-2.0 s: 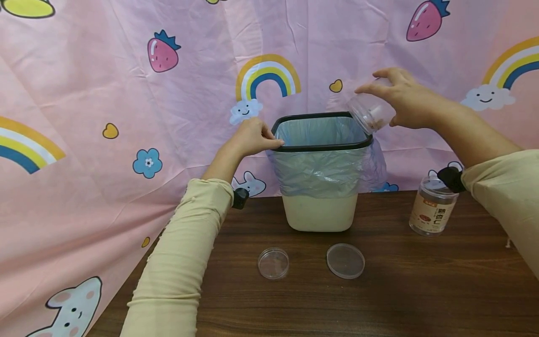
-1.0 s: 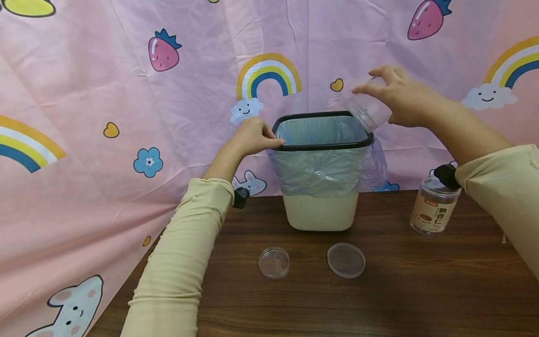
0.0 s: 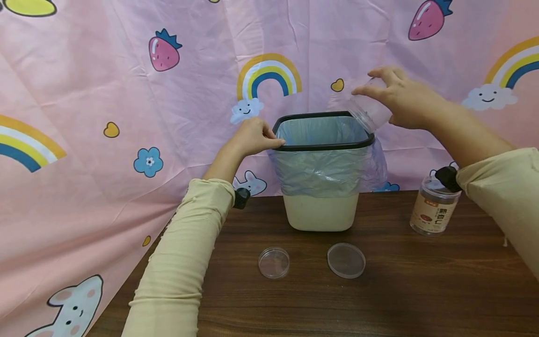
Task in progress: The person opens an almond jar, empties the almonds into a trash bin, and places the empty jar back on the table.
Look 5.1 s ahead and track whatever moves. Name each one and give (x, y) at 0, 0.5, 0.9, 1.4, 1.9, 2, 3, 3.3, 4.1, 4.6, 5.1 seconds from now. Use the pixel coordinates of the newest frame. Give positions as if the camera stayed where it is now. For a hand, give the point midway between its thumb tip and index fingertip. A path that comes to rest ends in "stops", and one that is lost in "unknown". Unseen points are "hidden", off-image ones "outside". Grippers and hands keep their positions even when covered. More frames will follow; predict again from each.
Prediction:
clear wide plastic jar: (372, 106) (377, 104) (392, 101) (405, 103) (414, 109) (416, 110) (440, 134) (446, 140) (466, 152) (479, 163) (491, 174)
right hand: (364, 104) (370, 103) (386, 100) (401, 103) (409, 110) (412, 111) (432, 128) (440, 137) (461, 146) (466, 154) (475, 170)

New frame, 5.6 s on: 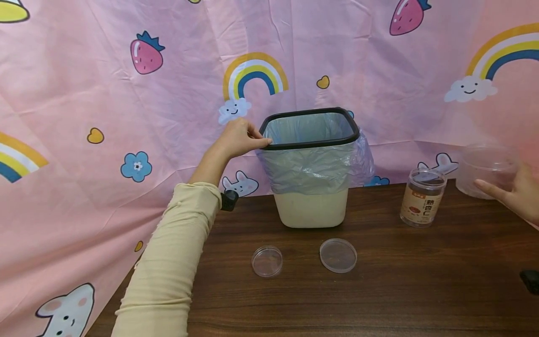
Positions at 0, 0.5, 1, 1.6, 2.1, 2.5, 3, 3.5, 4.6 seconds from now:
clear wide plastic jar: (486, 172) (482, 187) (479, 200) (476, 207) (476, 213) (477, 216) (482, 219) (486, 223) hidden
right hand: (484, 168) (479, 183) (466, 197) (465, 198) (470, 205) (472, 206) (479, 211) (484, 217) unknown

